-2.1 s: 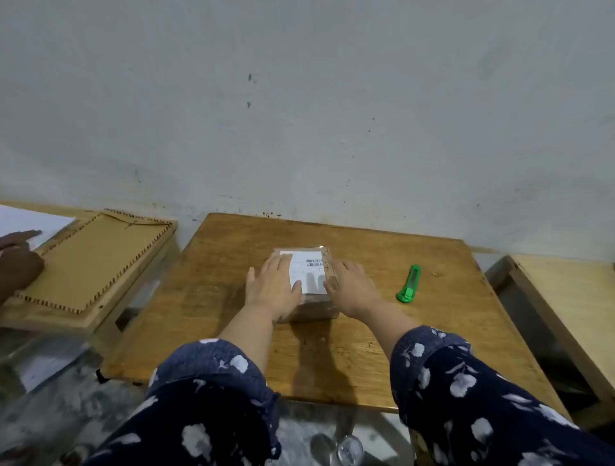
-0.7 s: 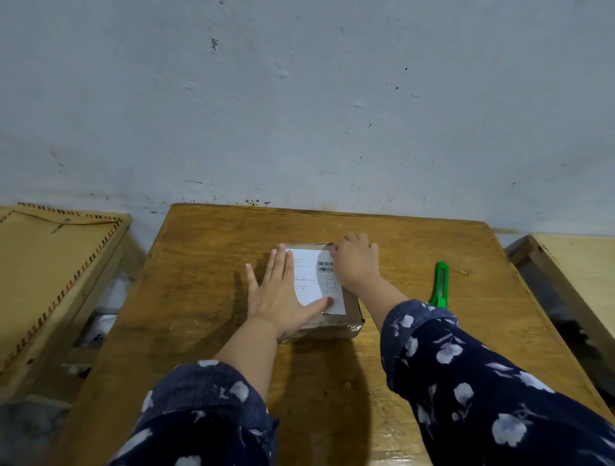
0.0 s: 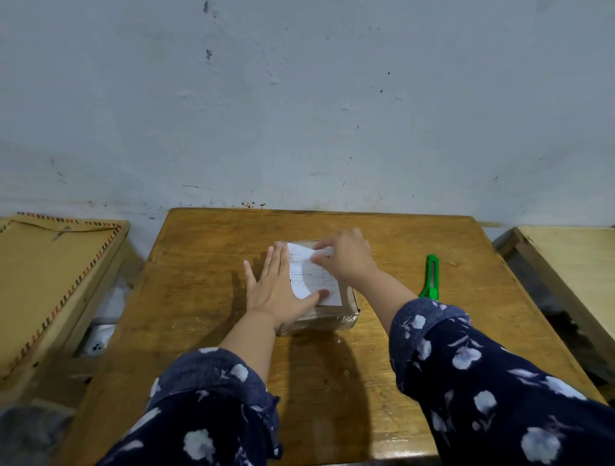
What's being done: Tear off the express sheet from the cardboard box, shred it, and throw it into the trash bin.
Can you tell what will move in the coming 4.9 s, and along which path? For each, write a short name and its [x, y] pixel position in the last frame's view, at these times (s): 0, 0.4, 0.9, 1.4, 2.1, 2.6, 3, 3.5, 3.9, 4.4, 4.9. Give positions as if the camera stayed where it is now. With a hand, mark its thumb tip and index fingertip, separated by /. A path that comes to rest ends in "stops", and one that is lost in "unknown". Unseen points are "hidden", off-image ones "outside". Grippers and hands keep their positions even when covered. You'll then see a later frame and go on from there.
white shipping label: [314, 276] [316, 282] [316, 283] [316, 285] [405, 268] [548, 362] outside outside outside outside outside
left hand: [330, 288]/[284, 241] [331, 293]/[290, 244] [327, 301]/[290, 251] [323, 305]/[288, 256] [414, 245]/[409, 231] [570, 323]/[573, 335] outside outside outside outside outside
right hand: [313, 250]/[313, 247] [321, 248]/[318, 259] [334, 253]/[321, 251] [326, 256]/[324, 255] [421, 231]/[419, 237] [577, 332]/[585, 346] outside outside outside outside outside

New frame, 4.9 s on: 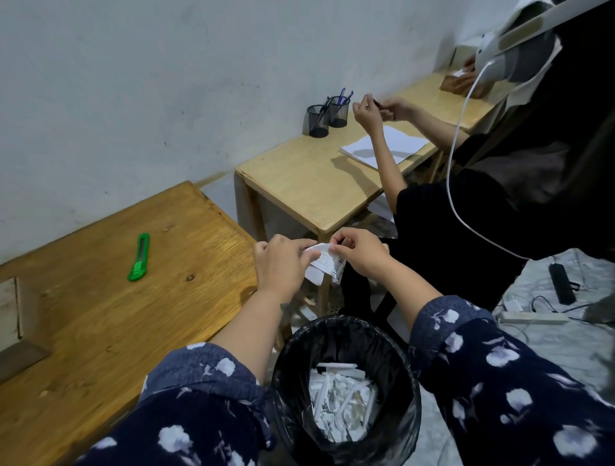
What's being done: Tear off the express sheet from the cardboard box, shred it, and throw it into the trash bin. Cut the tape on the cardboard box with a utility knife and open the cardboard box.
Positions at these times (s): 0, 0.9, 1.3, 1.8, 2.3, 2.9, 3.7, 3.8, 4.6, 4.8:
white shipping label: [324, 263] [322, 287] [360, 290] [354, 319] hidden hidden hidden hidden hidden hidden
green utility knife: [140, 257] [140, 257] [140, 257] [140, 257] [140, 257] [140, 257] [137, 256] [143, 255] [47, 252] [33, 248]
left hand: [318, 243]/[316, 238] [317, 257]/[322, 272] [292, 255]/[306, 265] [354, 304]/[359, 314] [347, 361]/[349, 358] [264, 267]/[270, 266] outside outside outside outside
right hand: [328, 244]/[333, 252] [329, 265]/[339, 273] [359, 272]/[361, 272] [357, 308]/[360, 310] [368, 363]/[361, 359] [273, 263]/[268, 268] [121, 263]/[122, 258] [123, 264]/[136, 251] [10, 271]/[24, 247] [6, 251]/[12, 240]

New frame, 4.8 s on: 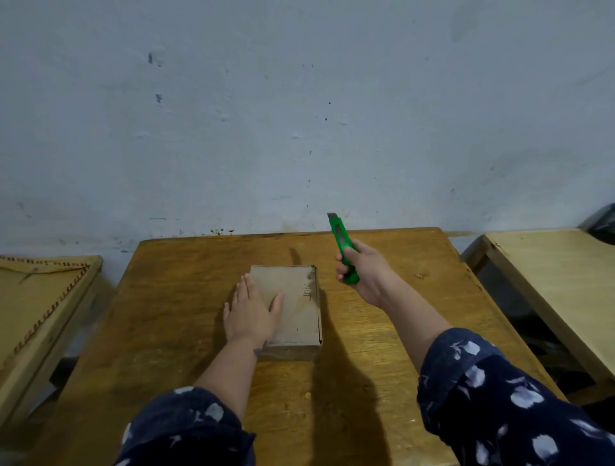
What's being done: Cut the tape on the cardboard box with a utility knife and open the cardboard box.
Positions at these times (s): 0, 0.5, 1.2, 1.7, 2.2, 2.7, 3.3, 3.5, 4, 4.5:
green utility knife: [343, 249] [322, 287] [299, 276] [296, 276] [314, 276] [347, 273] [359, 281] [339, 296] [311, 334] [313, 328]
left hand: [280, 290]/[244, 271] [278, 303]/[240, 282] [273, 303]/[243, 277] [272, 302]/[240, 280] [272, 301]/[240, 281] [275, 301]/[243, 281] [271, 293]/[243, 275] [278, 280]/[258, 265] [280, 345]/[271, 290] [278, 345]/[272, 290]
right hand: [345, 252]/[341, 239] [312, 291]/[320, 274] [287, 279]/[271, 263] [282, 282]/[266, 263] [305, 279]/[285, 261] [342, 275]/[318, 257] [352, 275]/[336, 262] [333, 292]/[321, 280] [289, 329]/[283, 318] [291, 330]/[279, 315]

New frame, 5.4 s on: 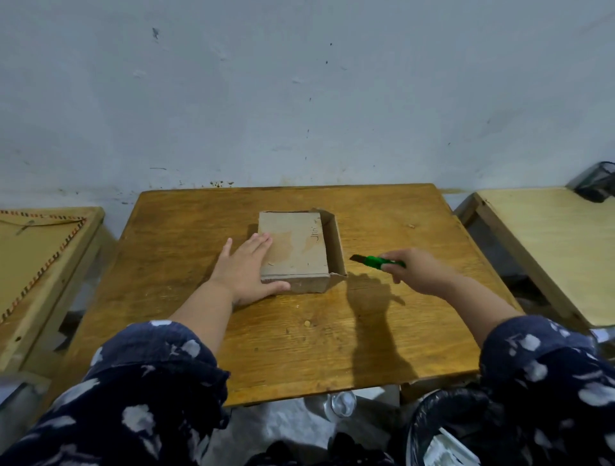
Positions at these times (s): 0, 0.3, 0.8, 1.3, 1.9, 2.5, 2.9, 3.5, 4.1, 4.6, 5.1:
brown cardboard box: [297, 251] [297, 251] [297, 251] [297, 251] [276, 249] [260, 250] [263, 250] [290, 254] [310, 271] [328, 293] [314, 274]
green utility knife: [392, 264] [402, 252] [387, 232] [383, 229] [389, 236] stops
left hand: [289, 279]/[271, 232] [313, 243]/[294, 217] [335, 243]/[312, 214] [333, 241]/[312, 213] [305, 245]/[287, 218] [272, 251]/[249, 225] [277, 254]/[249, 224] [290, 262]/[278, 220] [287, 285]/[260, 236] [295, 311]/[272, 257] [270, 270]/[259, 237]
right hand: [382, 264]/[374, 258] [399, 251]/[397, 216] [382, 224]/[393, 208] [379, 226]/[390, 219] [327, 260]/[326, 263] [285, 261]/[294, 239] [319, 247]/[323, 229] [330, 226]/[327, 212] [354, 276]/[353, 246] [360, 226]/[355, 211] [349, 214]/[341, 191]

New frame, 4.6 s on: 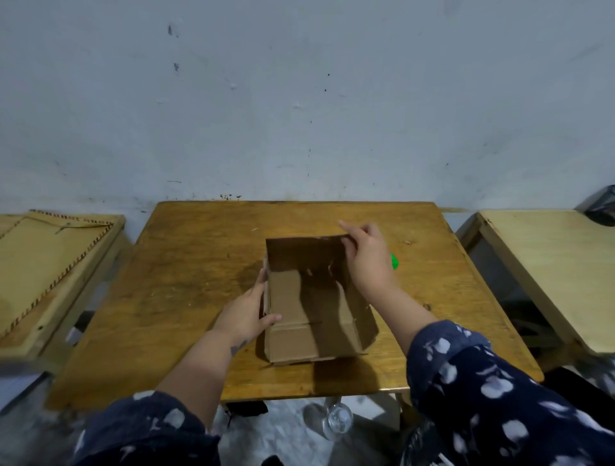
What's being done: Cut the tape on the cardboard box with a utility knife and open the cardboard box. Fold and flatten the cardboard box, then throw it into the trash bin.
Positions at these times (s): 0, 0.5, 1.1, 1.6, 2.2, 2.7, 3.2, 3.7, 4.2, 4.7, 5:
brown cardboard box: [315, 300] [305, 281] [295, 273] [296, 274] [292, 274] [283, 273] [286, 277] [283, 273] [283, 265] stops
left hand: [282, 315]/[264, 263] [262, 275]/[255, 244] [261, 269]/[231, 248] [258, 270]/[231, 250] [230, 266]/[219, 248] [219, 266]/[208, 250] [269, 274]/[244, 244] [262, 276]/[237, 247] [263, 274]/[237, 245] [255, 211]/[238, 184] [257, 207]/[257, 192]
right hand: [345, 236]/[342, 223] [339, 226]/[333, 204] [332, 227]/[321, 207] [319, 238]/[314, 223] [275, 293]/[288, 267] [265, 286]/[280, 261] [323, 227]/[333, 213] [333, 213]/[335, 204] [336, 209]/[340, 202] [343, 233]/[351, 223] [342, 228]/[352, 217]

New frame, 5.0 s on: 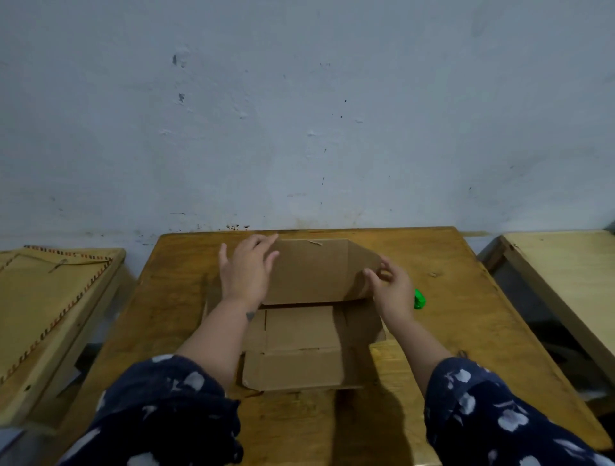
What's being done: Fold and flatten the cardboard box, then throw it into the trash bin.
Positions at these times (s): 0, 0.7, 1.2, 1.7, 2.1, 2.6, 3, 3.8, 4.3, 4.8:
brown cardboard box: [306, 311] [303, 332] [304, 339] [304, 340] [300, 333] [292, 311] [278, 307] [280, 309] [256, 312] [257, 311]
left hand: [274, 249]/[273, 231] [294, 308]/[287, 302] [298, 349]/[292, 326] [286, 322]/[287, 321] [311, 331]/[294, 299] [297, 309]/[288, 283] [294, 302]/[289, 279] [260, 295]/[251, 269] [204, 316]/[184, 288] [202, 314]/[172, 290]
right hand: [368, 268]/[377, 255] [369, 331]/[361, 325] [375, 376]/[366, 366] [358, 372]/[359, 343] [358, 352]/[365, 323] [352, 293]/[364, 274] [306, 291]/[323, 266] [299, 300]/[313, 276] [280, 301]/[294, 275] [287, 299]/[296, 274]

